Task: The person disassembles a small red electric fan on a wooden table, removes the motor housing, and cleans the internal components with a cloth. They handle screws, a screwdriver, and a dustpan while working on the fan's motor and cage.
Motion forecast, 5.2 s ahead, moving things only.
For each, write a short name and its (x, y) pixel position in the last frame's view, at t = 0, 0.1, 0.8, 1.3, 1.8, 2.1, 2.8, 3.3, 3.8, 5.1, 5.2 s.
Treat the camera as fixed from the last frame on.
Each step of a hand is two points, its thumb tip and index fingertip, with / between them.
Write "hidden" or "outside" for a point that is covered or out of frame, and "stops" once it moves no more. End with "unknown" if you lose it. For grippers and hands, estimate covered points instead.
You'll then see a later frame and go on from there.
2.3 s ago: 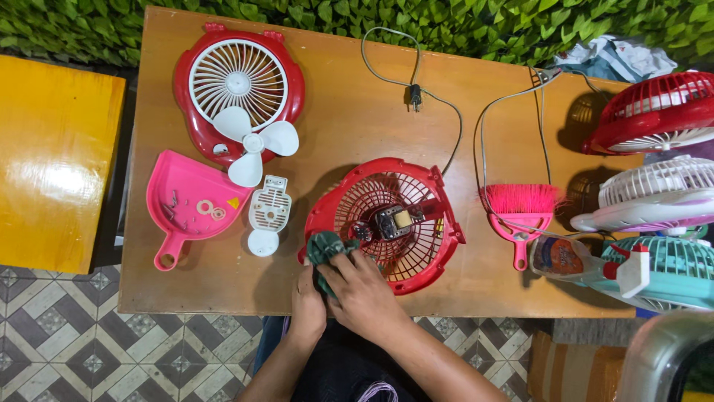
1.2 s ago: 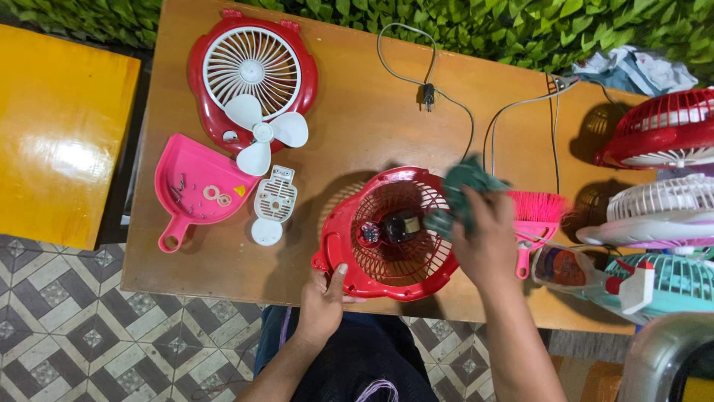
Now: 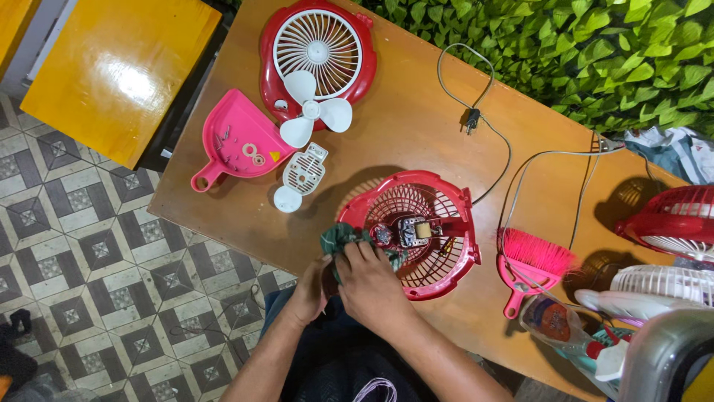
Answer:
red fan rear cage with motor: (406, 236) (407, 237) (402, 239) (406, 243) (407, 242) (398, 233) (391, 234) (394, 232) (400, 230) (393, 225) (395, 225)
green checked cloth: (350, 246) (353, 250) (406, 286) (443, 275) (368, 260) (378, 264) (447, 196) (458, 244) (500, 287) (447, 256) (493, 245)
left hand: (326, 257)/(348, 253) (326, 255)/(349, 256) (337, 257)/(353, 256) (350, 263)/(352, 250) (343, 266)/(345, 255) (341, 258)/(343, 250) (338, 252)/(341, 247) (338, 248)/(341, 242) (345, 237)/(345, 233) (349, 248)/(356, 250) (349, 248)/(357, 250)
right hand: (343, 286)/(341, 258) (347, 294)/(343, 264) (408, 318)/(401, 294) (431, 302)/(438, 280) (374, 300)/(373, 266) (382, 292)/(380, 263) (446, 222)/(454, 195) (471, 262)/(476, 243) (502, 297)/(519, 284) (472, 292)/(460, 262) (488, 277)/(480, 251)

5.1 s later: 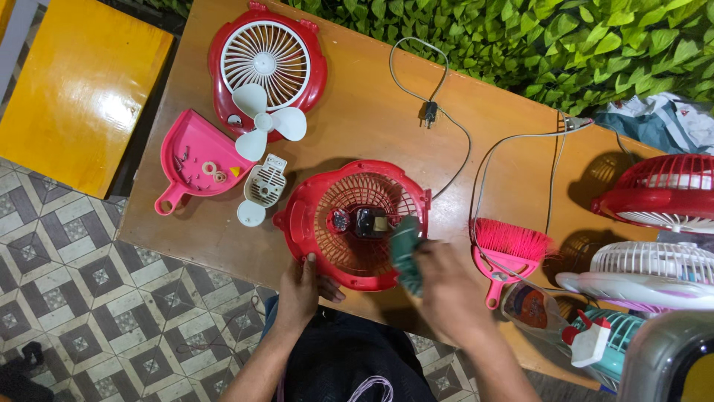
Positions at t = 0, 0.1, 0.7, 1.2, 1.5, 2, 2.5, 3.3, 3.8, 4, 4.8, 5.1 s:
green checked cloth: (406, 252) (451, 237) (419, 197) (424, 192) (418, 198) (281, 222) (312, 196) (459, 258) (445, 268) (449, 276) stops
white slotted motor cover: (263, 189) (263, 189) (263, 189) (263, 189) (263, 189) (263, 189) (263, 189) (263, 189) (263, 189) (263, 189) (243, 191) (242, 192)
left hand: (309, 253)/(320, 253) (309, 253)/(321, 253) (306, 252)/(317, 254) (307, 250)/(317, 252) (305, 247)/(316, 247) (308, 266)/(314, 257) (310, 257)/(317, 251) (308, 252)/(319, 252) (274, 255)/(277, 250) (250, 245)/(233, 231) (245, 235)/(235, 214) (247, 237)/(235, 216)
right hand: (431, 287)/(417, 258) (446, 270)/(436, 245) (411, 215)/(425, 201) (413, 215)/(419, 194) (406, 203)/(418, 200) (285, 242)/(280, 219) (315, 213)/(308, 192) (453, 269)/(471, 251) (433, 292)/(448, 278) (395, 299)/(402, 288) (401, 288)/(409, 285) (401, 283)/(408, 281)

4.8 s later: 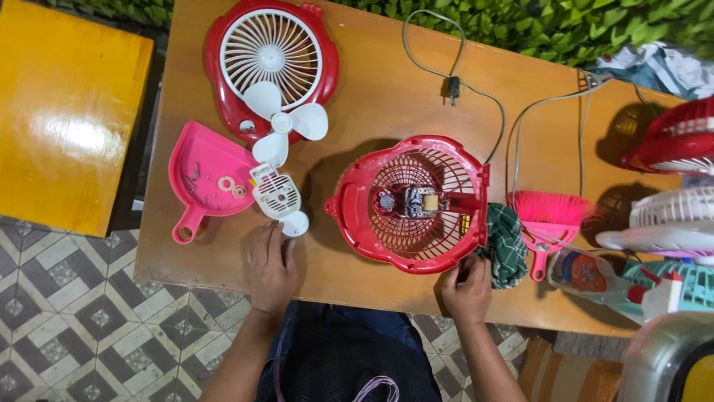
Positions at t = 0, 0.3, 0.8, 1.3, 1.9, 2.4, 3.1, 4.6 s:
white slotted motor cover: (278, 198) (277, 200) (279, 199) (276, 202) (279, 209) (310, 237) (306, 280) (413, 208)
left hand: (291, 243)/(279, 223) (293, 245)/(279, 225) (298, 246)/(278, 226) (297, 246)/(289, 226) (303, 249)/(295, 229) (316, 262)/(308, 238) (272, 281)/(295, 294) (307, 254)/(309, 255)
right hand: (457, 264)/(465, 260) (457, 260)/(464, 256) (459, 260)/(466, 256) (457, 261)/(464, 257) (459, 261)/(465, 257) (459, 261)/(466, 257) (476, 300)/(494, 287) (421, 231)/(438, 188)

